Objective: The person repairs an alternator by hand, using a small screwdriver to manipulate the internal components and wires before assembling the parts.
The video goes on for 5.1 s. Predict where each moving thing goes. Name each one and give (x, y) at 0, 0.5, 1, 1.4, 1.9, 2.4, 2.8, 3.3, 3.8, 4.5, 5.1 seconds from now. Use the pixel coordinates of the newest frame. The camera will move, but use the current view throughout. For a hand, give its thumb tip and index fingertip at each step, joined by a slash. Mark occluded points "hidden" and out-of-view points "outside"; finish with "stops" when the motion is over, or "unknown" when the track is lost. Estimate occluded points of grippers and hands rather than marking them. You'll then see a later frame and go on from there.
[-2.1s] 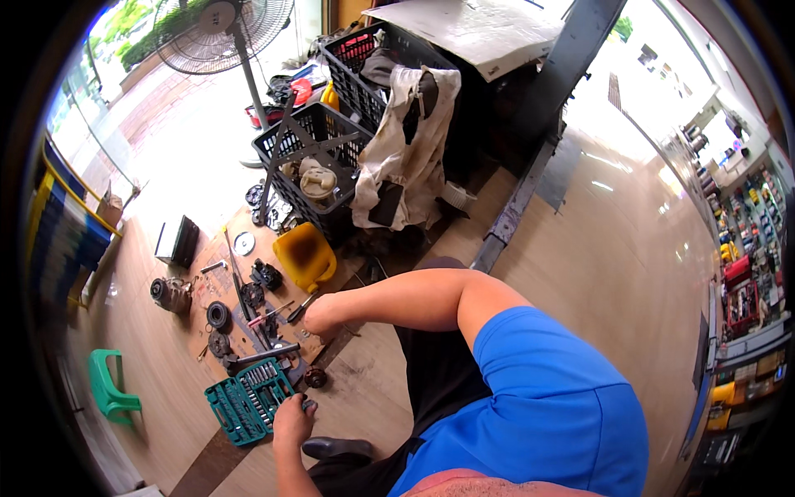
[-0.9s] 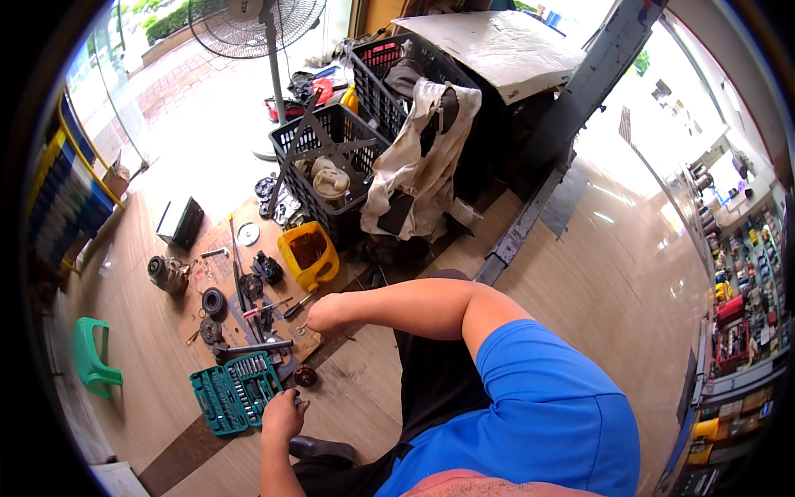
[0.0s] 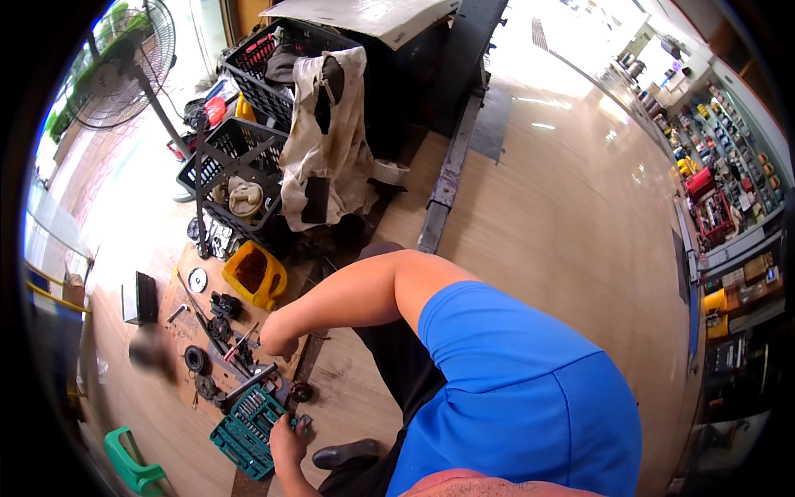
left hand: (302, 425)/(290, 419) (302, 424)/(291, 417) (302, 425)/(290, 419) (302, 425)/(291, 417) (304, 424)/(293, 417) (310, 421)/(297, 416) (313, 418)/(302, 418) (315, 415)/(303, 416) (314, 419)/(303, 419) (283, 423)/(274, 424) (280, 424)/(270, 424)
right hand: (290, 362)/(284, 347) (289, 358)/(281, 346) (290, 360)/(281, 347) (294, 360)/(284, 348) (294, 360)/(286, 348) (297, 348)/(294, 342) (300, 347)/(296, 338) (301, 342)/(298, 334) stops

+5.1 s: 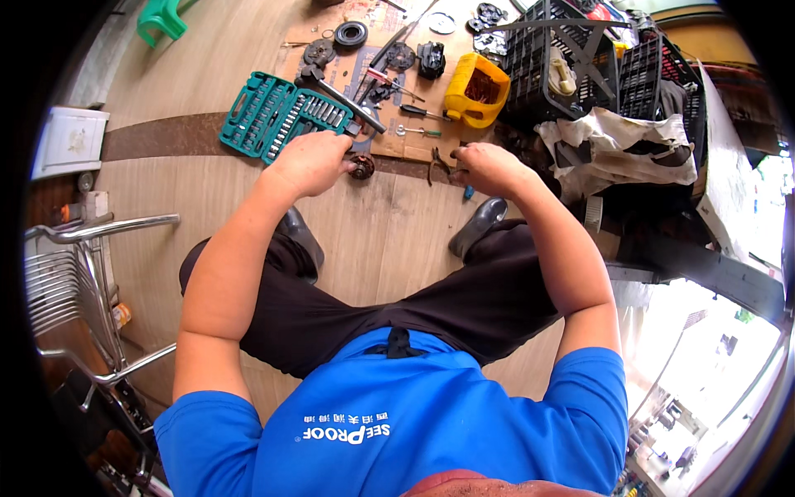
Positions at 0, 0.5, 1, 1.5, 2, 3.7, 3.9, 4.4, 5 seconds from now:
copper-wound motor armature: (361, 165) (361, 165) (361, 165) (364, 171) hidden (392, 138) (393, 141) (421, 149) (397, 145)
piece of copper wire: hidden hidden hidden hidden hidden (398, 160) (400, 162) (426, 170) (416, 171)
left hand: (348, 166)/(339, 152) (349, 166)/(339, 151) (342, 143)/(332, 129) (337, 135)/(325, 126) (325, 133)/(315, 127) (358, 125)/(379, 104) (370, 133)/(381, 109) (396, 165)/(416, 124) (413, 174)/(394, 117)
right hand: (457, 177)/(468, 166) (455, 179)/(468, 169) (450, 213)/(458, 200) (367, 181)/(392, 167) (364, 177)/(381, 165) (415, 171)/(422, 156) (416, 178)/(420, 178) (451, 179)/(436, 184) (441, 194)/(430, 195)

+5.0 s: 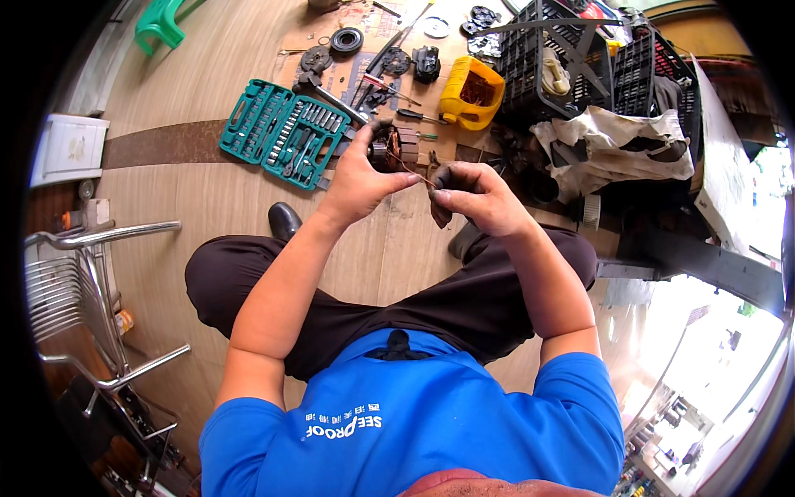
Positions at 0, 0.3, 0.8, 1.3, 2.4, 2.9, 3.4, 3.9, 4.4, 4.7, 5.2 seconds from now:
copper-wound motor armature: (393, 148) (388, 151) (373, 155) (337, 128) (323, 128) (376, 159) (359, 154) (341, 137) (370, 153) (377, 160) (393, 173)
piece of copper wire: (412, 173) (426, 172) (477, 138) hidden hidden hidden hidden hidden hidden hidden hidden
piece of copper wire: hidden hidden hidden hidden hidden (398, 167) (393, 168) (394, 167) (398, 169) (406, 175) (421, 169)
left hand: (410, 177)/(390, 122) (394, 175)/(381, 118) (377, 182)/(376, 124) (321, 138)/(335, 105) (323, 123)/(321, 112) (403, 184)/(371, 140) (394, 176)/(354, 137) (372, 152)/(331, 119) (393, 173)/(367, 133) (397, 181)/(375, 138) (399, 199)/(399, 156)
right hand: (437, 195)/(426, 196) (450, 178)/(441, 180) (496, 145)/(502, 143) (488, 167)/(496, 161) (459, 165)/(470, 147) (406, 186)/(408, 169) (408, 179)/(406, 174) (416, 184)/(428, 185) (404, 204)/(406, 183) (410, 191)/(409, 182) (432, 169)/(437, 162)

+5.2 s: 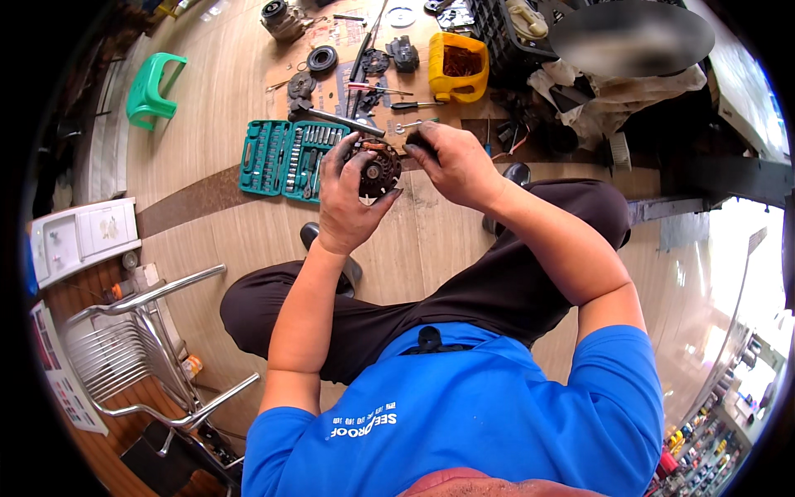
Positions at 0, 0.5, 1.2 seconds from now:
copper-wound motor armature: (375, 168) (373, 166) (342, 153)
left hand: (392, 191)/(371, 150) (395, 192)/(369, 150) (353, 165)/(337, 139)
right hand: (410, 152)/(415, 144) (415, 154)/(417, 141) (427, 193)/(433, 186)

